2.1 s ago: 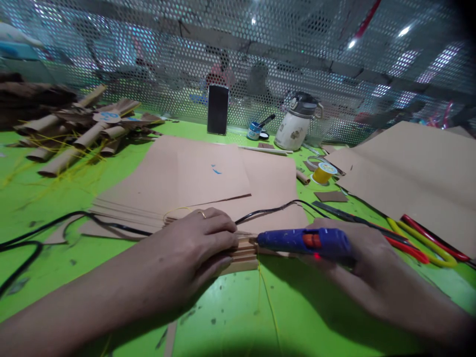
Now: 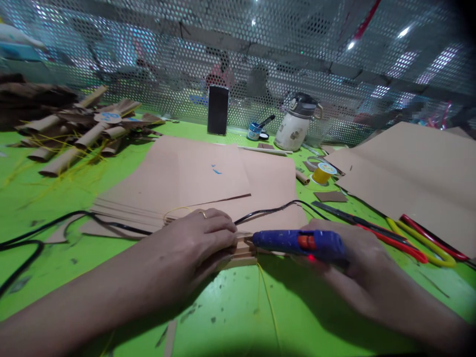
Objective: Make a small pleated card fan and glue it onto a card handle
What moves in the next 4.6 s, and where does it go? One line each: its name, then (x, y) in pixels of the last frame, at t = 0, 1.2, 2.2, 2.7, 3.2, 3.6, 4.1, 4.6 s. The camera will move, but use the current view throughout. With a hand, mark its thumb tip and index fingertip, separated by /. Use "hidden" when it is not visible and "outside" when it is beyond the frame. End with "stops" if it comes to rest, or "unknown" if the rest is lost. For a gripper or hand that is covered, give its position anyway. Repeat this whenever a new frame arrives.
left hand: (239, 251)/(245, 254) (238, 252)/(234, 263) stops

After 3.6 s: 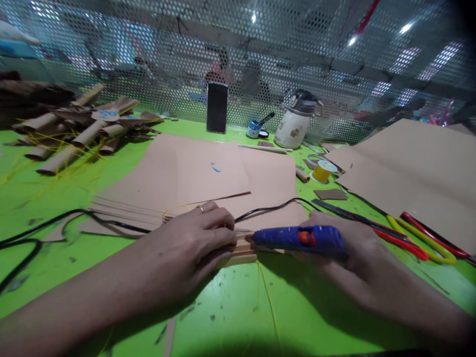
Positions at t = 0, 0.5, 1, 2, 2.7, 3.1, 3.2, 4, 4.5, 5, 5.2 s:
left hand: (238, 249)/(236, 260) (236, 249)/(235, 259) (237, 249)/(235, 259) (236, 248)/(232, 255) (235, 251)/(235, 254) (232, 253)/(245, 256) (232, 252)/(249, 255) (235, 249)/(240, 254) (235, 248)/(243, 252) stops
right hand: (311, 248)/(313, 260) (308, 248)/(308, 256) (307, 246)/(307, 256) (312, 249)/(311, 260) (312, 253)/(308, 258) (312, 250)/(307, 255) (311, 250)/(309, 258) (310, 249)/(304, 253) (308, 248)/(310, 258) (311, 251)/(312, 263) (310, 250)/(310, 258)

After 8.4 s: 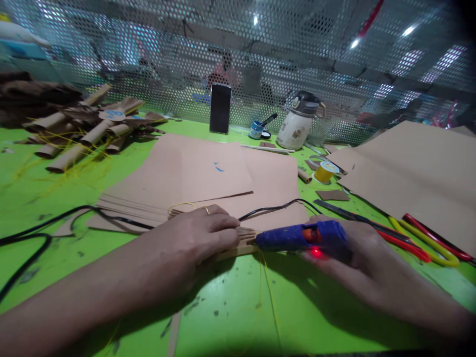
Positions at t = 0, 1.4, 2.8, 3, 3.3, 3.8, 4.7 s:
blue hot glue gun: (305, 238) (304, 241) (304, 237) (302, 238) (298, 238) (304, 237) (320, 232)
left hand: (235, 248)/(248, 249) (236, 247)/(252, 246) (239, 248)/(251, 247) (240, 247)/(251, 247) (239, 248)/(252, 247) (239, 249)/(253, 247) (231, 247)/(258, 243)
right hand: (313, 250)/(312, 258) (313, 253)/(310, 260) (310, 250)/(307, 257) (307, 251)/(307, 258) (304, 249)/(307, 259) (311, 251)/(311, 258) (325, 244)/(324, 251)

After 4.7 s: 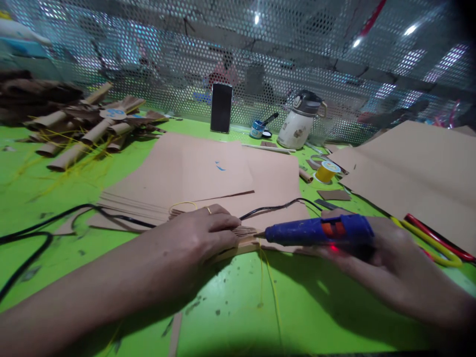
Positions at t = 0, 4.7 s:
blue hot glue gun: (321, 232) (305, 246)
right hand: (327, 243)/(326, 250) (326, 254)/(315, 261)

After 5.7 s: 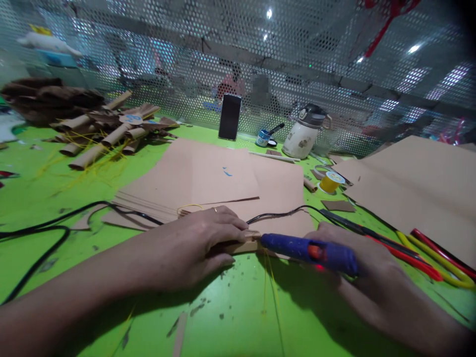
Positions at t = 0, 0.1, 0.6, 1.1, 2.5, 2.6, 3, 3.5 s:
right hand: (330, 261)/(318, 265) (332, 262)/(321, 268) (334, 269)/(322, 272) (326, 265)/(320, 271) (335, 270)/(321, 270) (336, 269)/(321, 269) (338, 264)/(324, 264) (333, 263)/(321, 267)

